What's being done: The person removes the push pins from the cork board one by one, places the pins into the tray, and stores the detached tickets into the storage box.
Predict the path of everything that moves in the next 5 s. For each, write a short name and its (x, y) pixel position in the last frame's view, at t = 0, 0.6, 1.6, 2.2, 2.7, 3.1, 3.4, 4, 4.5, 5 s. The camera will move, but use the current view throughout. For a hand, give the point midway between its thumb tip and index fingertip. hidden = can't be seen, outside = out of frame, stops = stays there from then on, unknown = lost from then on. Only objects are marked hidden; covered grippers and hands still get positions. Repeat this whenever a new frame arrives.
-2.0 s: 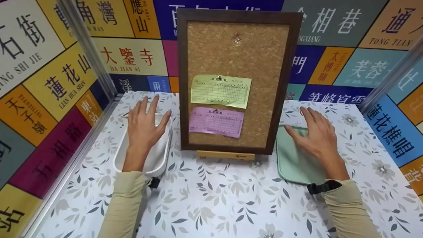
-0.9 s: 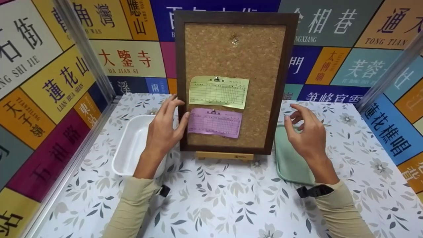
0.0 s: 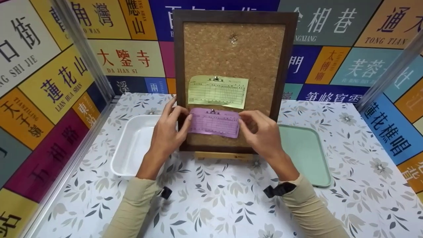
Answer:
purple paper ticket: (213, 123) (213, 122) (212, 122) (212, 122) (212, 122) (211, 123) (211, 123) (211, 123) (209, 121) (205, 119)
silver push pin: (212, 110) (212, 110) (212, 111) (212, 112) (211, 111) (211, 112) (211, 114) (216, 113) (223, 114) (234, 115)
left hand: (193, 113) (192, 114) (193, 114) (193, 114) (193, 114) (193, 115) (193, 115) (193, 115) (189, 112) (184, 108)
right hand: (244, 115) (222, 113) (219, 110) (218, 111) (217, 111) (217, 111) (216, 112) (221, 112) (229, 113) (241, 115)

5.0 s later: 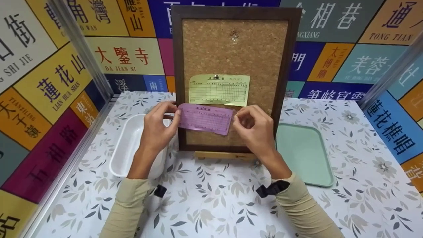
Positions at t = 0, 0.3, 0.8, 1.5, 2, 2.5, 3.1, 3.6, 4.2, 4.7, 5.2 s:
purple paper ticket: (205, 119) (200, 117) (181, 120) (173, 126) (164, 124) (149, 123) (145, 132) (144, 136) (148, 140) (149, 147) (148, 155)
silver push pin: (235, 115) (248, 114) (271, 111) (294, 114) (296, 117) (294, 120) (294, 123) (292, 127) (288, 135) (286, 142) (285, 144)
left hand: (183, 108) (180, 106) (174, 103) (167, 100) (162, 100) (155, 99) (153, 105) (156, 111) (158, 115) (157, 122) (156, 120)
right hand: (242, 114) (254, 113) (278, 110) (299, 112) (300, 116) (299, 118) (298, 121) (296, 125) (293, 133) (290, 140) (291, 143)

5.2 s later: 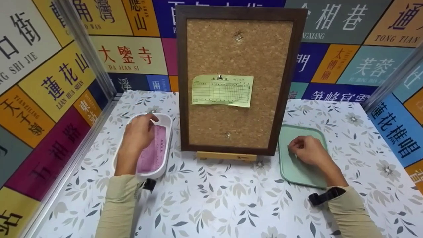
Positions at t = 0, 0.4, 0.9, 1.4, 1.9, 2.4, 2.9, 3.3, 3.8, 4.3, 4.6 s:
left hand: (158, 120) (159, 118) (166, 112) (177, 108) (186, 106) (193, 98) (196, 92) (198, 89) stops
right hand: (294, 145) (294, 145) (298, 137) (299, 124) (290, 112) (273, 102) (251, 93) (240, 88) (228, 83) (224, 77) (224, 76)

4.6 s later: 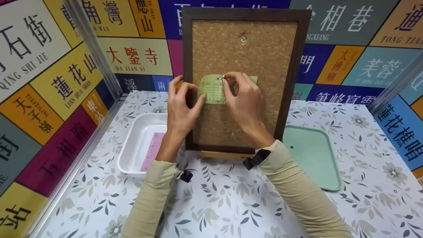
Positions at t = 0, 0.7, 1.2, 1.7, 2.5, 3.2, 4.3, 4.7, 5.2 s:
yellow-green paper ticket: (224, 90) (224, 90) (224, 90) (224, 91) (223, 94) (217, 97) (206, 102) (203, 104) (197, 113)
silver push pin: (224, 77) (224, 78) (224, 79) (224, 82) (246, 92) (269, 98) (305, 117) (310, 121) (308, 123)
left hand: (205, 90) (205, 91) (204, 90) (203, 90) (200, 93) (194, 97) (184, 98) (181, 97) (177, 97)
right hand: (229, 76) (229, 76) (228, 78) (228, 81) (251, 90) (273, 97) (309, 115) (314, 118) (313, 121)

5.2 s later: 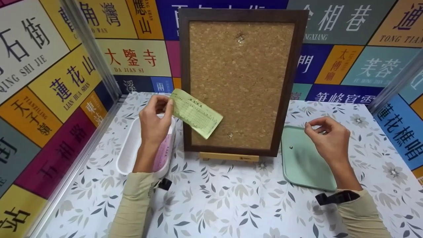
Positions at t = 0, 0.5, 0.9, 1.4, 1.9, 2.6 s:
yellow-green paper ticket: (195, 114) (187, 119) (177, 124) (164, 125) (158, 137) (157, 148)
silver push pin: (307, 124) (304, 125) (298, 130) (294, 137) (295, 142) (294, 148)
left hand: (175, 98) (174, 98) (172, 98) (165, 99) (163, 111) (164, 122)
right hand: (311, 121) (308, 122) (302, 127) (298, 136) (299, 140) (300, 146)

